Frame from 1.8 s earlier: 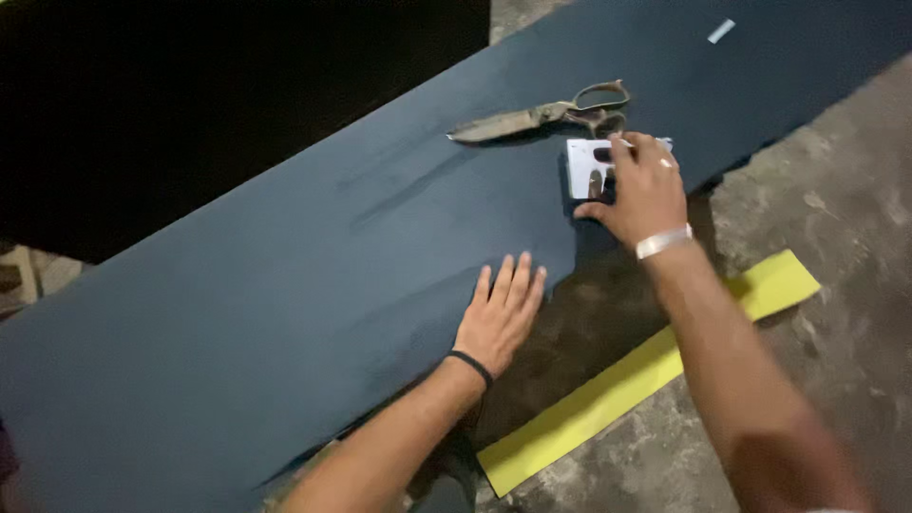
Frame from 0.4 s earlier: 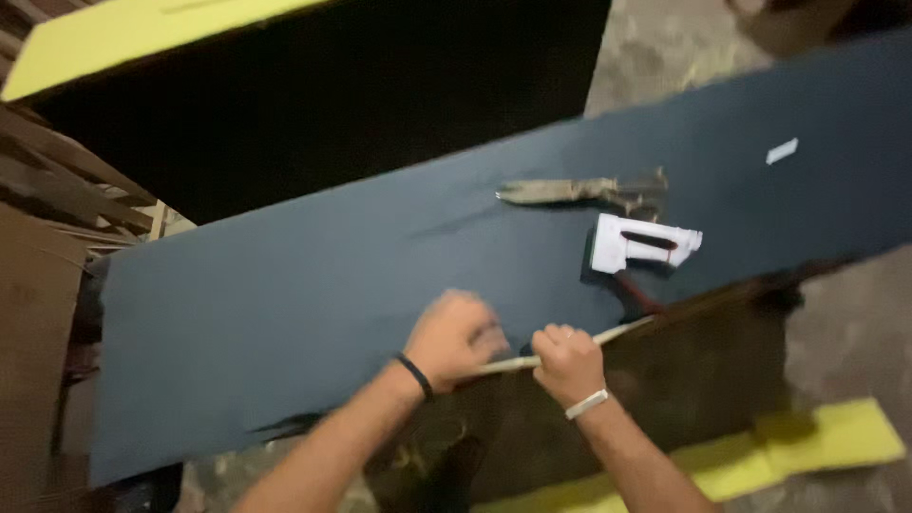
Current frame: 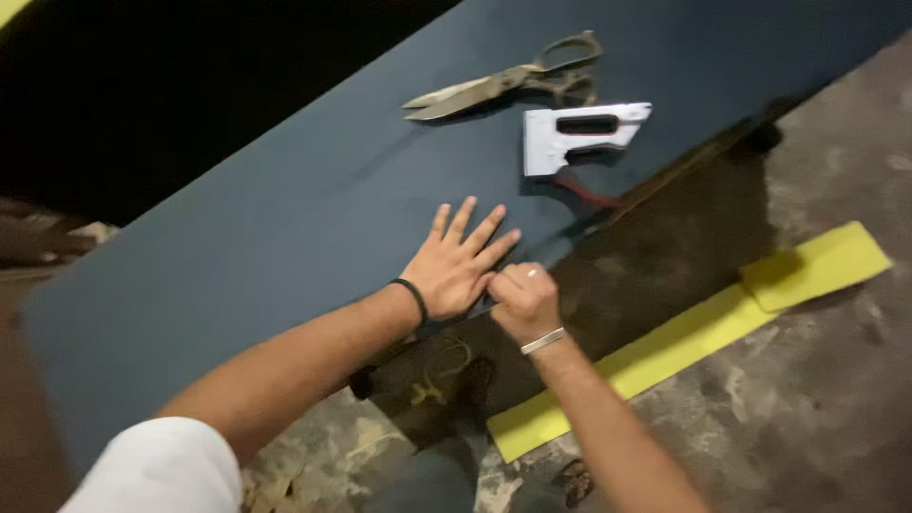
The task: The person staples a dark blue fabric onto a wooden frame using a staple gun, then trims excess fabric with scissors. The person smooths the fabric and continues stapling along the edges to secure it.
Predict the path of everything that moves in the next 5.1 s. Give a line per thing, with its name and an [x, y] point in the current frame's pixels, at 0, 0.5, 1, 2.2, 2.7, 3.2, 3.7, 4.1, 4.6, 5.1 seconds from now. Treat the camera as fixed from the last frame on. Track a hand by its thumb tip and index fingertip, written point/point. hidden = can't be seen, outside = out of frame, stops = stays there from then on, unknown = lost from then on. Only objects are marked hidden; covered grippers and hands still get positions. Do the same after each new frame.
silver staple gun with red handle: [577, 143] [577, 143] [570, 139] [501, 304] [567, 298] [591, 250] [607, 277] [581, 261] [574, 280] [562, 282]
dark blue fabric: [413, 192] [386, 203] [407, 201] [407, 201] [407, 201] [426, 171] [381, 187] stops
left hand: [487, 280]/[508, 236] [491, 286]/[519, 236] [488, 284]/[521, 230] [465, 292]/[518, 227] [536, 207]/[527, 156] [566, 233]/[590, 178] [546, 223]/[586, 179] [548, 223]/[586, 179] [551, 225]/[586, 178] [522, 268]/[556, 195]
right hand: [496, 289]/[501, 295] [494, 270]/[495, 278] [564, 226]/[580, 125] [505, 323]/[508, 302] [594, 303]/[568, 280] [560, 230]/[567, 220] [624, 299]/[603, 257] [606, 240]/[583, 243] [597, 270]/[565, 251] [576, 250]/[577, 278]

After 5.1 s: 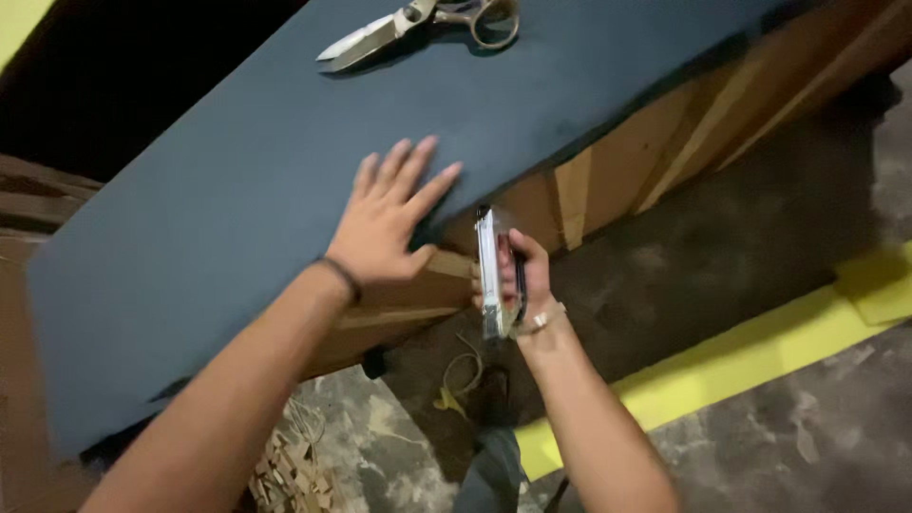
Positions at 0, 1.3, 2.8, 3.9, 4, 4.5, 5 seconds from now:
silver staple gun with red handle: [497, 272] [402, 343] [394, 341] [379, 385] [379, 399] [288, 194] [280, 195]
dark blue fabric: [356, 135] [356, 135] [356, 135] [356, 135] [356, 135] [356, 135] [364, 236]
left hand: [438, 253]/[463, 164] [336, 290]/[358, 252] [306, 327]/[312, 265] [295, 342]/[283, 278] [296, 345]/[289, 279] [94, 333]/[64, 303] [79, 347]/[48, 316]
right hand: [519, 235]/[517, 268] [426, 312]/[403, 332] [412, 331]/[390, 328] [380, 347]/[362, 379] [364, 352]/[348, 371] [246, 272]/[280, 213] [201, 136]/[234, 123]

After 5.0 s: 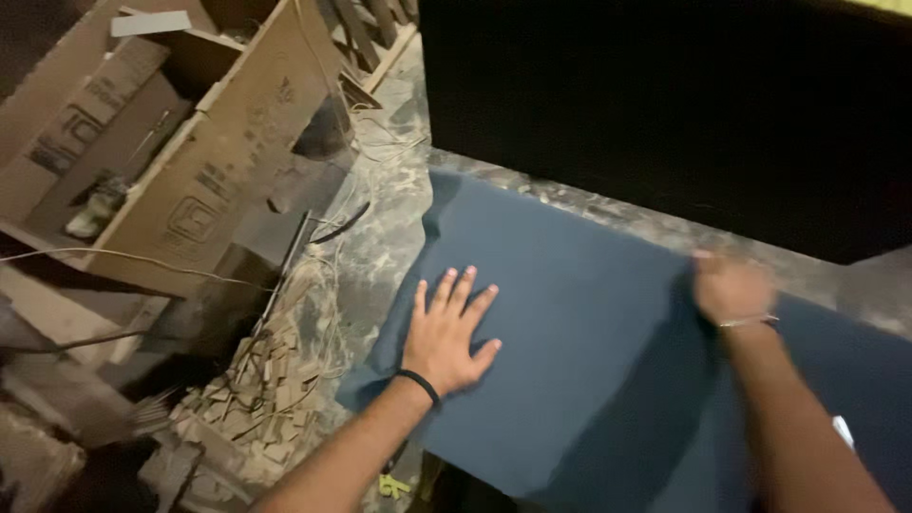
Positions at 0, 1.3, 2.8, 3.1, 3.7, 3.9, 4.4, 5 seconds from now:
dark blue fabric: [627, 370] [590, 353] [722, 416] [722, 416] [609, 373] [599, 373] [586, 380] [578, 378]
left hand: [491, 344]/[489, 287] [368, 375]/[356, 385] [441, 364]/[444, 334] [386, 395]/[402, 355] [376, 416]/[393, 415] [378, 408]/[393, 412] [365, 431]/[372, 435] [364, 428]/[375, 432]
right hand: [697, 255]/[713, 261] [371, 341]/[414, 294] outside outside outside outside outside outside

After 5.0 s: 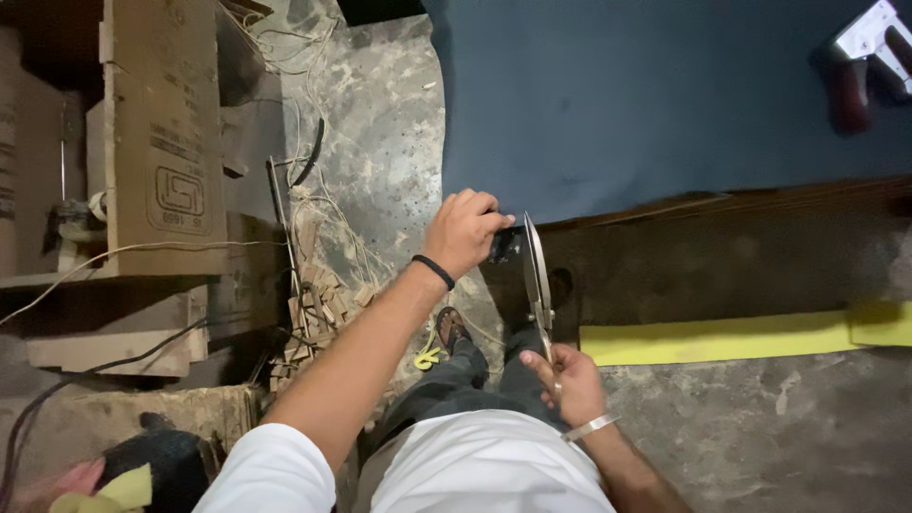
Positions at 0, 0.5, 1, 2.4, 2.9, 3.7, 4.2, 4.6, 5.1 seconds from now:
large metal scissors: [543, 311] [639, 273] [609, 210] [524, 214] [640, 29] [689, 6] stops
dark blue fabric: [656, 100] [647, 83] [606, 74] [610, 65] [662, 56] [648, 66] [636, 80] [635, 75] [629, 77]
left hand: [495, 226]/[508, 222] [524, 226]/[531, 236] [519, 222]/[527, 226] [529, 239]/[530, 243] [461, 184]/[400, 144] [479, 201]/[480, 181] [472, 218]/[484, 210] [456, 208]/[462, 207] [454, 222]/[461, 222]
right hand: [525, 354]/[542, 374] [671, 325]/[695, 329] [649, 235]/[665, 229] [563, 245]/[583, 237] [646, 82]/[665, 82] [535, 191]/[535, 181] [533, 214]/[532, 206] [524, 218]/[524, 211] [526, 229]/[521, 222]

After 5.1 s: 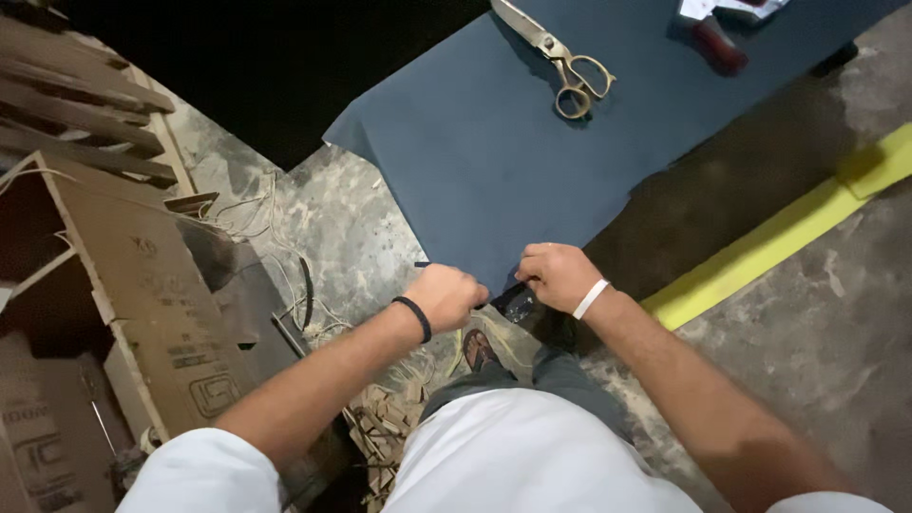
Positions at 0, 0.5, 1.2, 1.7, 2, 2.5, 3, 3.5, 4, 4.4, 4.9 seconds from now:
silver staple gun with red handle: [724, 21] [724, 21] [724, 21] [659, 159] [541, 312] [522, 307] [508, 304] [513, 327] [489, 320] [484, 321] [610, 257]
dark blue fabric: [542, 128] [558, 109] [531, 137] [531, 137] [531, 137] [531, 137] [531, 137] [531, 137] [513, 158] [515, 150] [568, 121]
left hand: [466, 308]/[472, 304] [520, 214]/[524, 172] [512, 277]/[523, 230] [508, 273]/[517, 230] [503, 278]/[521, 240] [497, 284]/[519, 242] [497, 292]/[518, 247] [478, 283]/[442, 249] [470, 294]/[458, 284] [469, 295]/[460, 286] [493, 194]/[487, 170]
right hand: [528, 282]/[521, 279] [533, 276]/[527, 272] [689, 66]/[733, 5] [676, 205]/[649, 160] [571, 308]/[540, 287] [550, 312]/[526, 292] [529, 293]/[520, 294] [540, 326]/[519, 307] [517, 315]/[497, 303] [506, 304]/[500, 303] [608, 273]/[601, 252]

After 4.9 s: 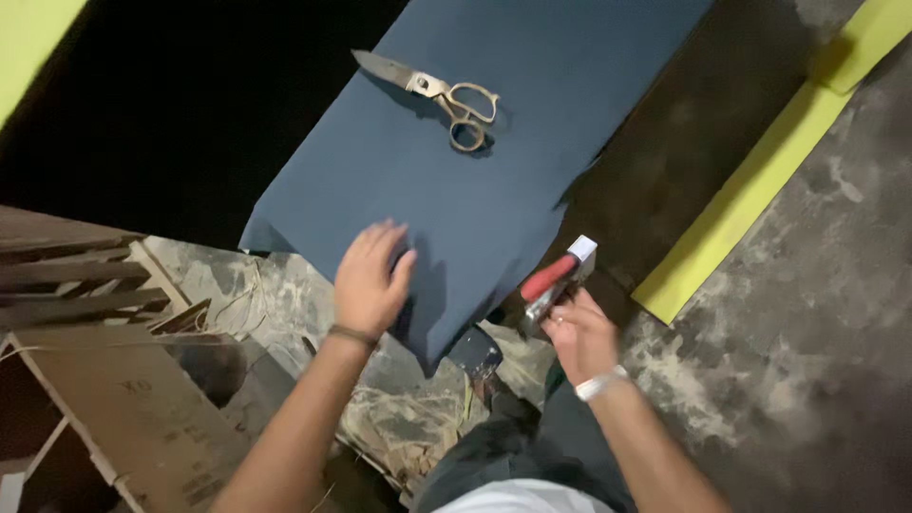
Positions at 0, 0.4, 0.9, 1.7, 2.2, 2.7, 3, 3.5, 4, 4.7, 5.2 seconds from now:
silver staple gun with red handle: [560, 279] [547, 277] [548, 273] [541, 322] [532, 324] [525, 341] [523, 344] [524, 316] [616, 193] [634, 188] [597, 194]
dark blue fabric: [463, 157] [467, 146] [474, 144] [493, 160] [493, 160] [493, 160] [493, 160] [493, 160] [518, 96] [525, 107] [523, 95]
left hand: [412, 257]/[399, 233] [488, 250]/[473, 204] [491, 287]/[485, 228] [483, 287]/[485, 231] [490, 306]/[483, 238] [474, 315]/[472, 247] [473, 316]/[472, 248] [492, 294]/[463, 238] [515, 183]/[481, 145] [558, 178]/[538, 130] [577, 172]/[596, 117]
right hand: [560, 301]/[550, 275] [504, 284]/[516, 269] [506, 275]/[512, 252] [536, 284]/[529, 309] [547, 305]/[532, 322] [521, 302]/[507, 330] [514, 301]/[498, 329] [542, 282]/[518, 310] [577, 200]/[586, 184] [585, 193]/[602, 181] [556, 218]/[557, 186]

